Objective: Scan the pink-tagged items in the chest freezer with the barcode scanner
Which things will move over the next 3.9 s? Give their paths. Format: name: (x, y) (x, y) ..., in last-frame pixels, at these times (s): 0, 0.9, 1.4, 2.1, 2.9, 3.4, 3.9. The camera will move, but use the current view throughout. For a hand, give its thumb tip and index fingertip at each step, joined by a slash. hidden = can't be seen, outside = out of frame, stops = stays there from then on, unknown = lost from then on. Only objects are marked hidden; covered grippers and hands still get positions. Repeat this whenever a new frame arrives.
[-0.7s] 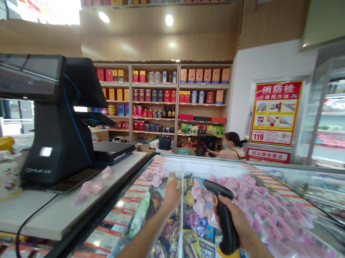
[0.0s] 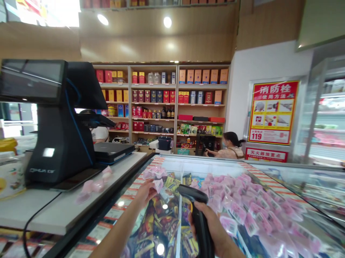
black and yellow barcode scanner: (199, 216) (205, 216) (213, 209) (206, 212) (193, 221) (212, 210) (211, 211)
small pink packet: (158, 186) (168, 196) (183, 202) (183, 202) hidden hidden hidden
small pink packet: hidden hidden hidden hidden (161, 188) (189, 200) (191, 204)
left hand: (153, 183)/(155, 180) (166, 196)/(168, 187) (169, 181)/(169, 175) (163, 177)/(162, 173) (156, 195)/(159, 175) (186, 212)/(181, 184) (181, 193)/(179, 174)
right hand: (196, 201)/(191, 213) (199, 196)/(197, 206) (207, 193)/(205, 202) (202, 196)/(199, 205) (188, 205)/(185, 212) (207, 191)/(204, 200) (206, 193)/(201, 202)

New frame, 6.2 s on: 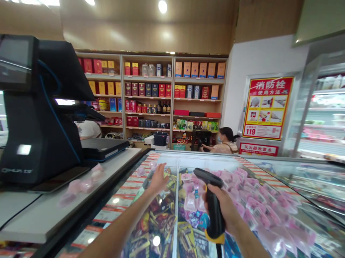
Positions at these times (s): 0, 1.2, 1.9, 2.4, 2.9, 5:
black and yellow barcode scanner: (212, 201) (188, 230) (176, 241) (225, 206) (223, 218) (212, 225)
small pink packet: hidden (151, 199) (136, 191) (182, 190) hidden hidden
small pink packet: hidden (156, 214) (146, 221) (146, 221) (162, 198) (178, 199)
left hand: (166, 178)/(166, 164) (158, 212)/(158, 202) (132, 188)/(136, 195) (181, 185)/(179, 183) (167, 197)/(165, 189) (166, 190)/(164, 186)
right hand: (208, 185)/(205, 193) (183, 207)/(181, 222) (172, 211)/(166, 229) (219, 190)/(219, 198) (216, 199)/(214, 209) (206, 204)/(203, 215)

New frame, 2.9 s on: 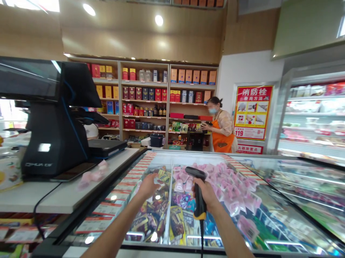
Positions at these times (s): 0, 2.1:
black and yellow barcode scanner: (198, 190) (191, 194)
small pink packet: (158, 181) (170, 185)
right hand: (195, 178)/(193, 185) (188, 182)/(186, 189)

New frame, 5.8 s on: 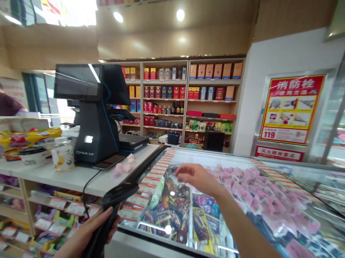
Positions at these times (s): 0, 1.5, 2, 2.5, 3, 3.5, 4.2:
black and yellow barcode scanner: (109, 214) (130, 198) (115, 196) (110, 200) (128, 202) (141, 202) (125, 199)
small pink packet: hidden (175, 170) (171, 173) (158, 174) stops
small pink packet: hidden hidden (197, 187) (197, 187) (198, 191) (182, 171) (166, 173)
left hand: (118, 210)/(119, 212) (138, 189)/(139, 201) (125, 189)/(122, 202) (121, 193)/(117, 202) (137, 197)/(137, 205) (148, 198)/(147, 205) (133, 193)/(132, 202)

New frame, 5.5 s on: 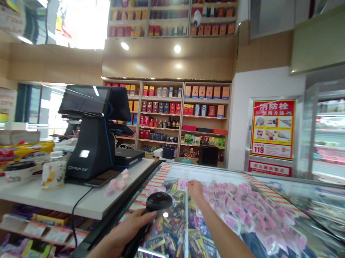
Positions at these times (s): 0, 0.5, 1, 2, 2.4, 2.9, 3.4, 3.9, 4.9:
black and yellow barcode scanner: (148, 218) (132, 218) (135, 219) (150, 222) (146, 223) (142, 219) (126, 221) (139, 223) (137, 228)
small pink packet: (183, 185) (175, 190) (163, 192) (163, 192) (163, 192) (163, 192) (163, 192) hidden hidden
small pink packet: hidden hidden hidden (193, 187) (186, 189) (180, 189) (168, 193) (162, 194) (162, 194)
left hand: (157, 210)/(153, 219) (142, 211)/(139, 222) (144, 211)/(141, 222) (159, 215)/(155, 223) (155, 216)/(151, 224) (151, 212)/(147, 221) (135, 211)/(132, 223) (149, 214)/(147, 223) (145, 221)/(141, 231)
right hand: (188, 184)/(187, 184) (183, 189)/(182, 190) (191, 189)/(191, 185) (197, 184)/(191, 186) (190, 186)/(188, 188) (184, 185)/(183, 188) (170, 195)/(172, 187) (196, 204)/(195, 199) (186, 188)/(185, 183)

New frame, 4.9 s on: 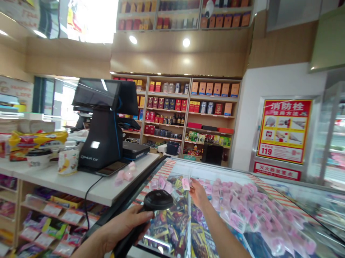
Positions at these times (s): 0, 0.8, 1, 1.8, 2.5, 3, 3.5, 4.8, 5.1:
black and yellow barcode scanner: (146, 216) (133, 211) (132, 212) (151, 209) (145, 210) (137, 213) (134, 211) (157, 209) (144, 207)
small pink packet: (186, 183) (179, 188) (173, 187) (166, 187) (166, 187) (166, 187) hidden hidden hidden
small pink packet: hidden hidden hidden (193, 184) (180, 189) (178, 190) (167, 184) stops
left hand: (153, 211)/(149, 220) (142, 204)/(138, 215) (139, 204)/(135, 215) (158, 204)/(152, 212) (152, 204)/(148, 213) (144, 206)/(141, 217) (141, 205)/(140, 216) (163, 205)/(160, 213) (153, 202)/(148, 212)
right hand: (191, 183)/(190, 179) (182, 187)/(182, 182) (173, 189)/(172, 182) (196, 185)/(195, 185) (185, 189)/(183, 189) (184, 191)/(182, 192) (172, 187)/(169, 183) (196, 185)/(194, 182) (189, 190)/(188, 186)

